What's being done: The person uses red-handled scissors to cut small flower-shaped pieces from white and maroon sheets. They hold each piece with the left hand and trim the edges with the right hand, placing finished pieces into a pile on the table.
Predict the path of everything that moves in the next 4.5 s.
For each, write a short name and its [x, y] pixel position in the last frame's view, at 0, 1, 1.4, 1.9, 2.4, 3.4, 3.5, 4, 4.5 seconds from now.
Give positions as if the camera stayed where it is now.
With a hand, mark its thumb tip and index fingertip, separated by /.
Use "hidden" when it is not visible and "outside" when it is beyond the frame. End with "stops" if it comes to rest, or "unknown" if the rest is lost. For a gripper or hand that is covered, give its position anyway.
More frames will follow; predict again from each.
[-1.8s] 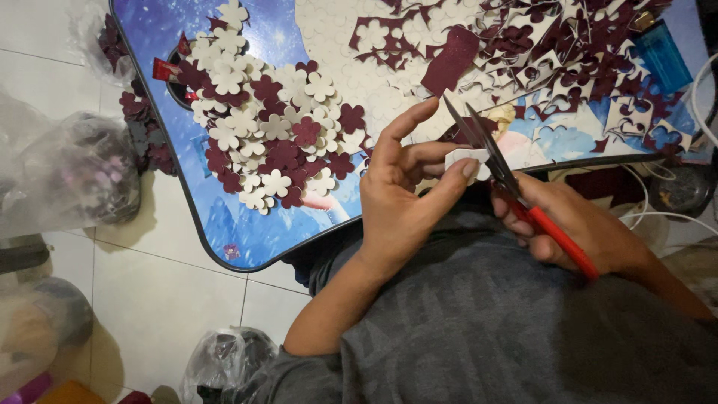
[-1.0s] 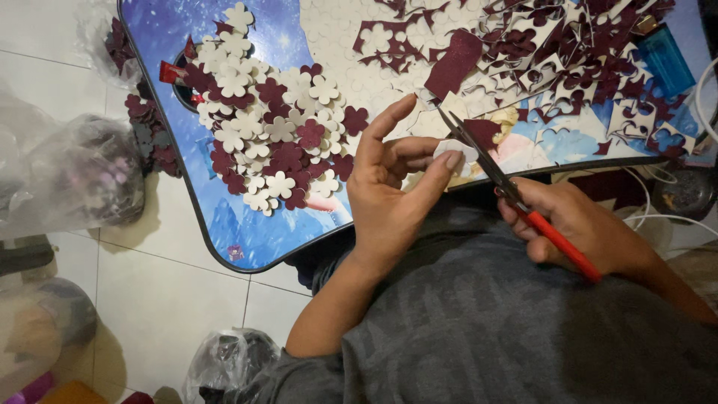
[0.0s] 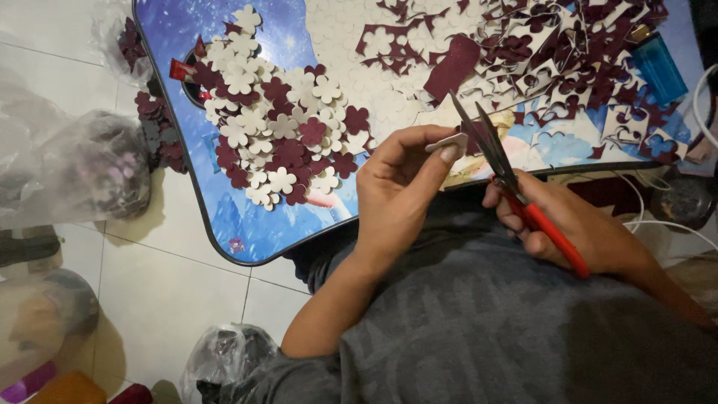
small white and maroon flower cutout: [449, 145] [467, 149] [467, 148] [463, 147] [457, 153] [458, 158] [458, 157] [483, 156] [491, 156]
left hand: [449, 150]/[449, 129] [465, 156]/[453, 122] [465, 157]/[454, 123] [462, 157]/[449, 125] [449, 162]/[428, 130] [458, 160]/[434, 129] [455, 160]/[435, 126] [475, 160]/[474, 151] [490, 165]/[478, 171]
right hand: [528, 243]/[491, 203] [522, 247]/[488, 200] [530, 247]/[486, 196] [521, 246]/[498, 213] [530, 256]/[514, 223] [527, 251]/[500, 216] [524, 250]/[498, 214] [548, 244]/[488, 204] [546, 242]/[496, 210]

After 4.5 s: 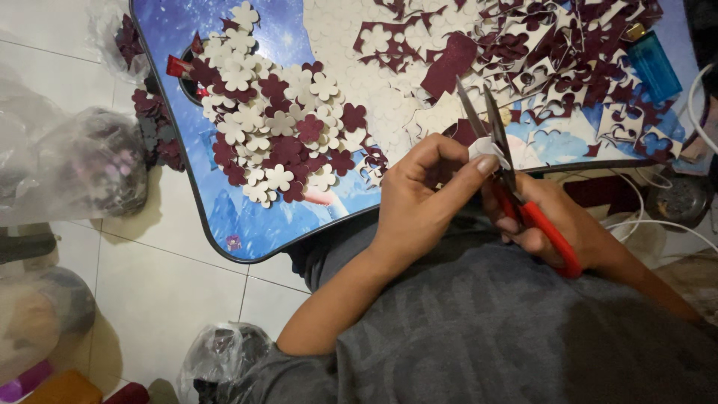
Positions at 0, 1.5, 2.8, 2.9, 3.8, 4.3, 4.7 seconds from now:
small white and maroon flower cutout: [488, 154] [473, 166] [469, 157] [468, 157] [462, 149] stops
left hand: [486, 163]/[475, 169] [468, 164]/[462, 146] [460, 156]/[437, 116] [459, 155]/[435, 111] [465, 158]/[432, 100] [469, 161]/[439, 101] [465, 160]/[433, 100]
right hand: [541, 240]/[492, 208] [523, 251]/[501, 214] [518, 247]/[488, 203] [519, 244]/[490, 204] [513, 238]/[486, 197] [523, 245]/[480, 194] [522, 240]/[494, 206]

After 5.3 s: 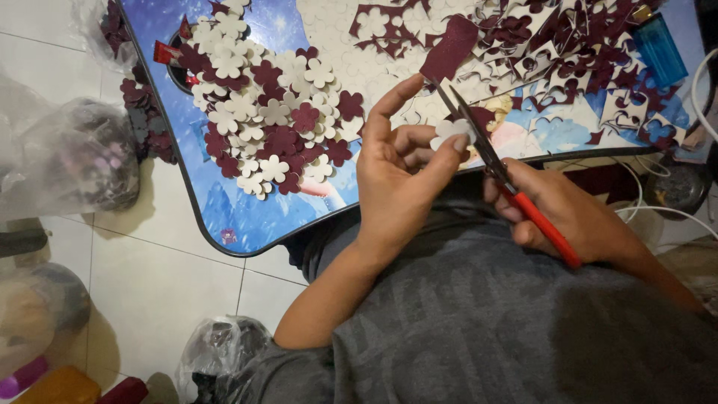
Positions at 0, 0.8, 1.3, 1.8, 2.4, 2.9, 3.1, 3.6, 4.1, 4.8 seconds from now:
small white and maroon flower cutout: [452, 136] [450, 139] [443, 139] [449, 131] [471, 145] [484, 144] [485, 143] [487, 141] [488, 156] [473, 154]
left hand: [458, 147]/[416, 84] [454, 148]/[410, 80] [435, 138]/[385, 77] [427, 130]/[376, 76] [462, 149]/[437, 101] [485, 161]/[472, 144] [487, 159]/[478, 152] [472, 147]/[462, 130] [474, 158]/[468, 138] [458, 150]/[455, 128]
right hand: [520, 235]/[493, 202] [519, 238]/[500, 210] [520, 239]/[504, 215] [517, 242]/[504, 217] [540, 229]/[479, 187] [538, 225]/[471, 185] [539, 228]/[469, 171] [535, 226]/[485, 199] [539, 230]/[468, 165] [531, 228]/[489, 204]

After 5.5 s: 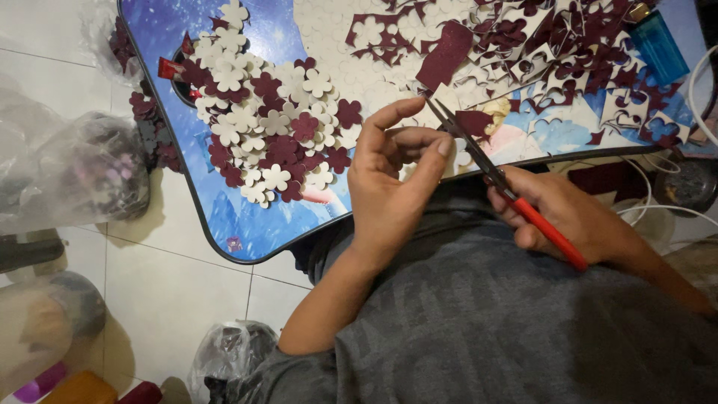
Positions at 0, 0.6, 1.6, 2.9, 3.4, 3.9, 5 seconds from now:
red-handled scissors: [505, 189] [512, 161] [462, 177] [465, 175] [478, 165] [502, 157] [522, 113]
small white and maroon flower cutout: [454, 151] [434, 123] [401, 129] [405, 125] [395, 125] [396, 150] hidden
left hand: [444, 147]/[419, 104] [401, 121]/[395, 91] [396, 140]/[365, 117] [399, 135]/[374, 118] [392, 134]/[367, 117] [394, 161]/[379, 160] [501, 113]/[470, 62]
right hand: [526, 238]/[504, 213] [515, 199]/[507, 196] [473, 229]/[458, 203] [457, 222]/[467, 199] [475, 203]/[475, 196] [487, 197]/[522, 170] [517, 153]/[541, 126]

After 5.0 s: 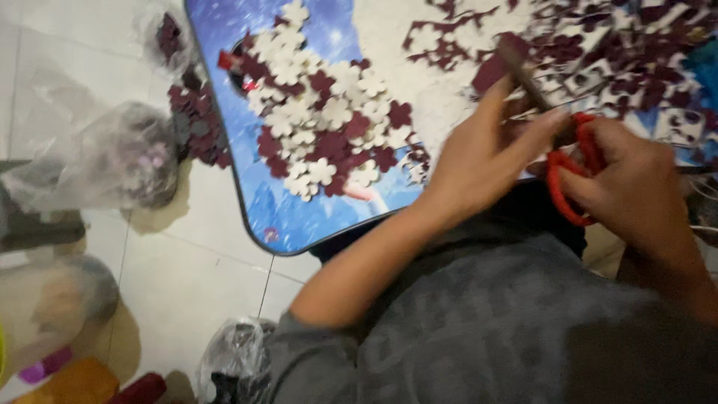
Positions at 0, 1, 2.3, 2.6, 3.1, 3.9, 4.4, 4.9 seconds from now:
red-handled scissors: [559, 129] [617, 84] [646, 159] [582, 172] [494, 183] [584, 143] [580, 141] [537, 191]
small white and maroon sheet piece: [519, 136] [519, 136] [519, 136] [519, 136] [519, 136] [532, 135] [516, 75] [479, 71]
left hand: [547, 125]/[515, 75] [42, 354]/[53, 360] [491, 164]/[512, 126] [480, 160]/[504, 124] [437, 168]/[447, 141] [503, 155]/[512, 113] [489, 113]/[488, 100] [464, 114]/[429, 65]
right hand: [551, 168]/[577, 143] [571, 122]/[606, 93] [601, 180]/[614, 169] [562, 183]/[570, 161] [510, 217]/[520, 194] [555, 175]/[560, 146] [563, 160]/[557, 144] [560, 253]/[491, 183]

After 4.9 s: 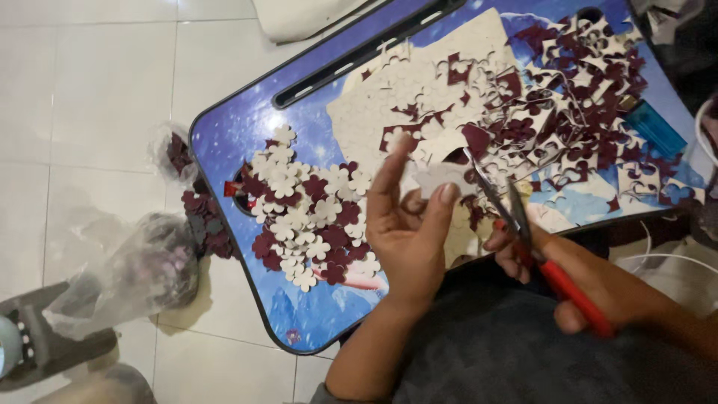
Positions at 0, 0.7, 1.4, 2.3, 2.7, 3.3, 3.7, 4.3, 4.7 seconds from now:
red-handled scissors: [530, 247] [510, 247] [522, 246] [519, 245] [519, 251] [527, 252] [527, 255] [532, 252] [534, 253]
small white and maroon sheet piece: [444, 180] [451, 220] [473, 208] [477, 211] [467, 208] [483, 218] [475, 218] [488, 213] [494, 219]
left hand: [444, 197]/[405, 161] [452, 219]/[426, 186] [471, 222]/[431, 171] [471, 227]/[435, 177] [459, 219]/[425, 178] [476, 226]/[433, 173] [468, 225]/[417, 171] [483, 227]/[430, 172] [486, 231]/[434, 169]
right hand: [563, 312]/[488, 239] [531, 320]/[478, 237] [549, 320]/[488, 240] [541, 315]/[505, 265] [520, 298]/[517, 271] [574, 318]/[508, 265] [577, 322]/[521, 274] [548, 328]/[518, 269] [588, 320]/[521, 270]

